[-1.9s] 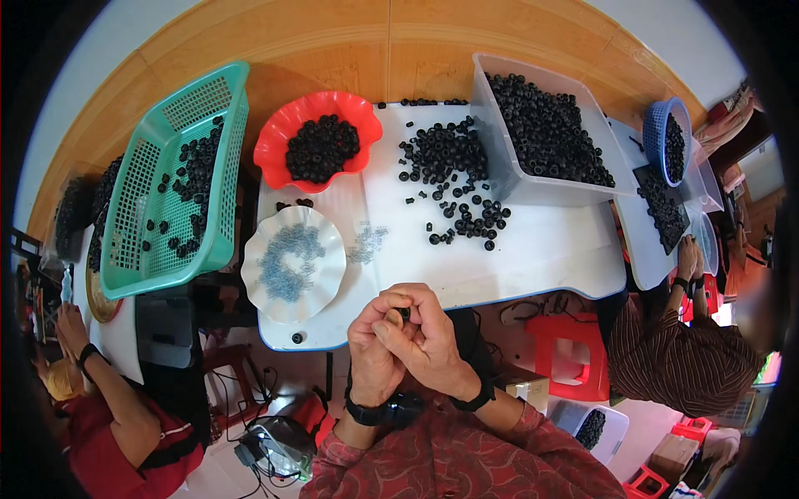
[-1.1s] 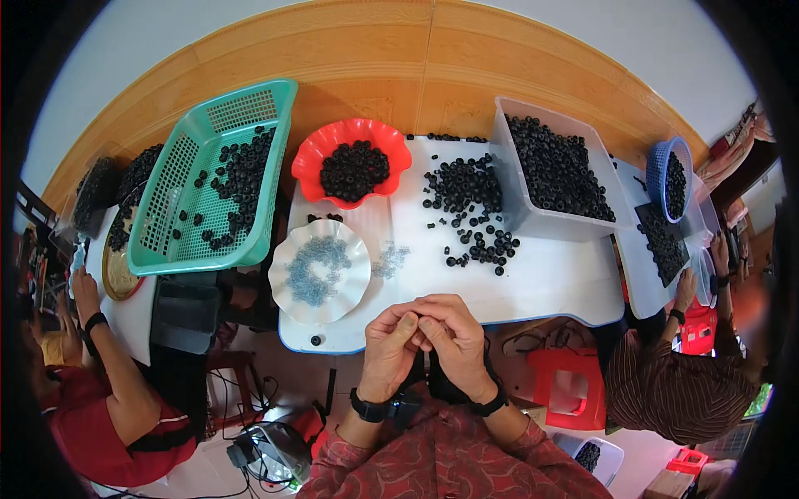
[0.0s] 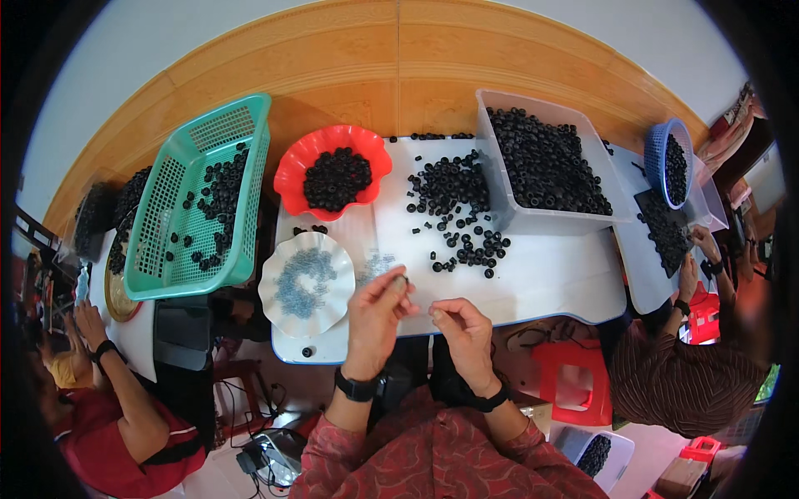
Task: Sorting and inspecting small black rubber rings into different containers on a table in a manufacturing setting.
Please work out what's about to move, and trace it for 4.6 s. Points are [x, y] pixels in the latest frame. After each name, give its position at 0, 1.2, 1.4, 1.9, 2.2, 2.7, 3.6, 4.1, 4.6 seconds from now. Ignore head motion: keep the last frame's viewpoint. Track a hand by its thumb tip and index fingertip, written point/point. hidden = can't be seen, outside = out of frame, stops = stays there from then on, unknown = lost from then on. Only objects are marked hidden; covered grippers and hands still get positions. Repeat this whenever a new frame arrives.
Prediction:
black rubber ring: [437, 266] [437, 267] [438, 269] [423, 280] [420, 294] [412, 301] [384, 321] [378, 319] [381, 315]
left hand: [402, 283]/[406, 268] [435, 278]/[430, 263] [440, 279]/[432, 264] [426, 290]/[423, 278] [413, 301]/[419, 285] [405, 310]/[412, 293] [380, 324]/[389, 310] [377, 322]/[385, 307] [379, 318]/[387, 303]
right hand: [437, 313]/[434, 307] [444, 316]/[442, 310] [445, 316]/[442, 310] [485, 291]/[487, 283] [467, 288]/[467, 278] [455, 288]/[454, 274] [406, 290]/[397, 278] [400, 289]/[392, 279] [414, 291]/[416, 285]

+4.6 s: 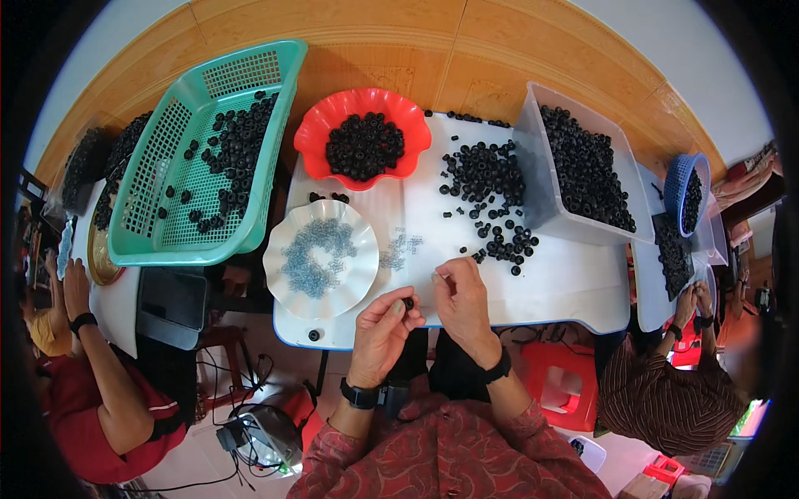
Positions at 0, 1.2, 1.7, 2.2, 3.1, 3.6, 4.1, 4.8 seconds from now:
black rubber ring: [408, 303] [413, 305] [423, 313] [425, 307] [426, 306] stops
small black plug: hidden hidden hidden [473, 258] [473, 258] [472, 261] [463, 269] [441, 294]
small metal spring: [436, 274] [418, 304] [424, 311] [426, 307] [428, 306] stops
left hand: [400, 304]/[410, 289] [403, 307]/[411, 292] [413, 312]/[422, 299] [416, 307]/[426, 295] stops
right hand: [439, 279]/[442, 272] [423, 309]/[423, 300] [430, 309]/[435, 306] [489, 292]/[494, 288] [488, 270]/[498, 263] [476, 270]/[477, 260] [471, 276]/[472, 267] [447, 302]/[449, 293]

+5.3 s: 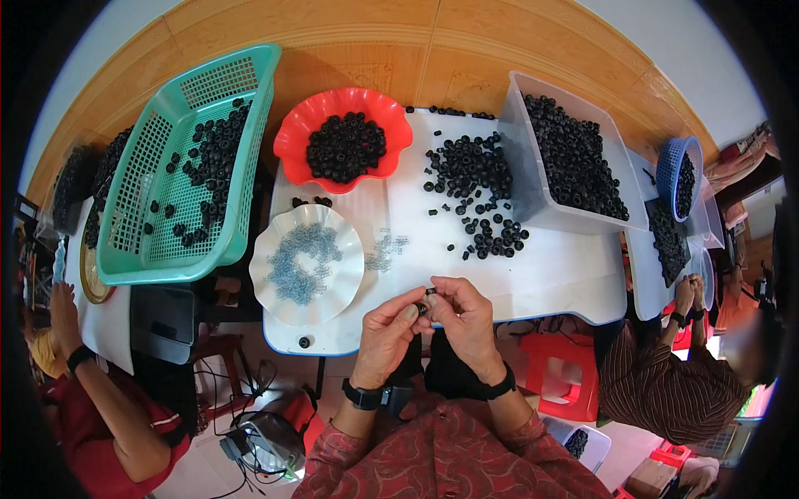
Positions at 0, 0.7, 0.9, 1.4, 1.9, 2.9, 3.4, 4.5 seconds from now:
small black plug: [431, 291] [431, 294] [430, 297] [425, 305] [426, 305] [433, 306] [436, 306] hidden
left hand: [412, 310]/[421, 290] [410, 310]/[422, 293] [409, 309]/[420, 294] [403, 307]/[415, 294] [406, 306]/[417, 292] [414, 308]/[422, 295] [417, 308]/[425, 298] [432, 315]/[431, 307]
right hand: [435, 297]/[435, 284] [434, 298]/[431, 287] [434, 300]/[429, 291] [429, 310]/[426, 298] [430, 311]/[425, 298] [438, 310]/[435, 301] [440, 310]/[437, 301] [437, 319]/[438, 311]

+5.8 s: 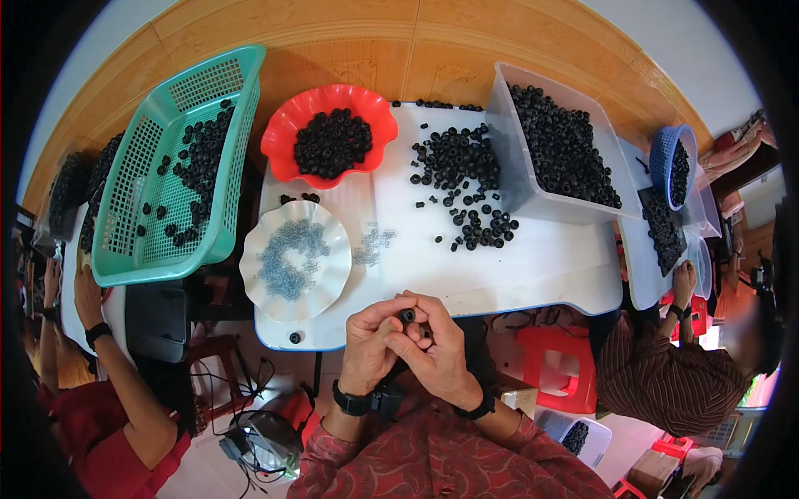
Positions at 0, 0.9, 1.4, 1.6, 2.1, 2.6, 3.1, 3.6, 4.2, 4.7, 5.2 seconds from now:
black rubber ring: [407, 316] [406, 313] [396, 308] [397, 302] [417, 306] [424, 305] hidden hidden hidden hidden hidden
black rubber ring: [471, 246] [471, 246] [471, 246] [471, 246] [471, 246] [471, 246] [471, 246] [471, 246] [471, 244] [451, 259] [427, 278]
left hand: [395, 319]/[410, 301] [407, 321]/[411, 298] [381, 313]/[399, 290] [384, 308]/[400, 288] [423, 318]/[419, 290] [431, 314]/[429, 290] [379, 204]/[378, 194] [444, 235]/[440, 231] [470, 254]/[464, 241] [470, 262]/[465, 250] [420, 284]/[422, 266]
right hand: [390, 338]/[409, 297] [391, 332]/[402, 291] [385, 337]/[407, 284] [394, 332]/[411, 283] [431, 308]/[424, 297] [442, 302]/[432, 296] [502, 389]/[505, 389] unknown

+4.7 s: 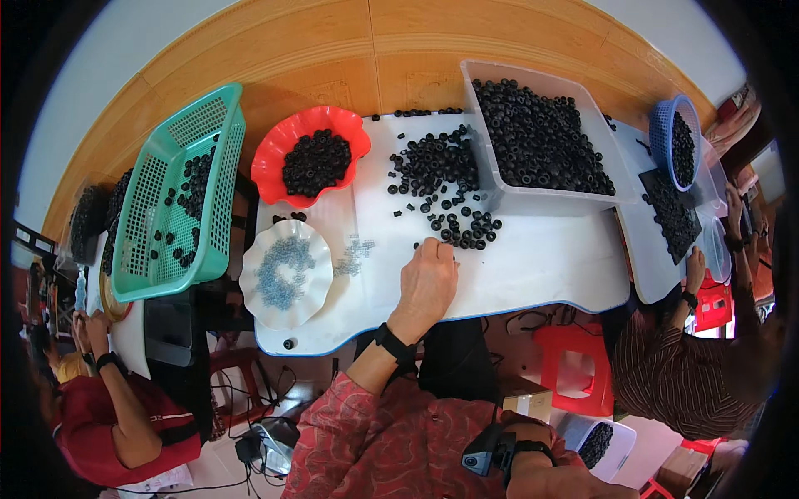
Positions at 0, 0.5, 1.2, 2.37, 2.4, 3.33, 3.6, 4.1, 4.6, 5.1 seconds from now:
black rubber ring: [428, 265] [401, 284] [382, 291] [358, 304] stops
small metal spring: hidden hidden hidden hidden hidden hidden [392, 266] [397, 268] [402, 270] [383, 286]
left hand: [454, 266]/[447, 254] [399, 291]/[400, 273] [378, 298]/[387, 279] [356, 307]/[367, 292] stops
right hand: outside [457, 313]/[463, 304] [431, 268]/[426, 260] [394, 266]/[394, 254] [393, 266]/[394, 254] [399, 273]/[393, 263] [399, 273]/[398, 268] [404, 271]/[403, 260] [407, 272]/[405, 265] [391, 285]/[390, 278]

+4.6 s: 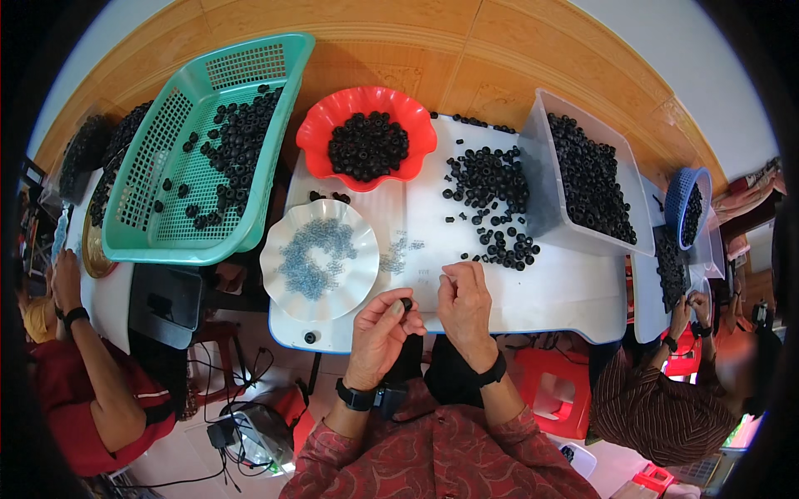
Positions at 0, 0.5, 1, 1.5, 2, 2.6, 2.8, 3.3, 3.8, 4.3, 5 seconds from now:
black rubber ring: [406, 303] [405, 304] [410, 304] [418, 310] [424, 316] [427, 317] [427, 317] [426, 309] stops
small black plug: [464, 256] [464, 256] [464, 256] [464, 256] [464, 256] [464, 256] [464, 256] [464, 256] [464, 256] [464, 264] [439, 297]
small metal spring: [443, 277] [422, 290] [424, 308] [425, 313] [426, 316] [427, 319] [428, 319] [427, 309] stops
left hand: [397, 305]/[409, 292] [395, 305]/[407, 292] [399, 305]/[410, 292] [409, 309]/[419, 296] [416, 317]/[428, 306] [416, 313]/[431, 307] [419, 313]/[433, 306] [415, 307]/[429, 298] stops
right hand: [447, 280]/[448, 272] [430, 290]/[431, 283] [435, 310]/[435, 306] [435, 314]/[442, 299] [436, 318]/[442, 295] [438, 319]/[440, 297] [437, 316]/[440, 295] [475, 271]/[476, 261] [472, 271]/[472, 251] [470, 269]/[469, 261] [442, 304]/[439, 294]

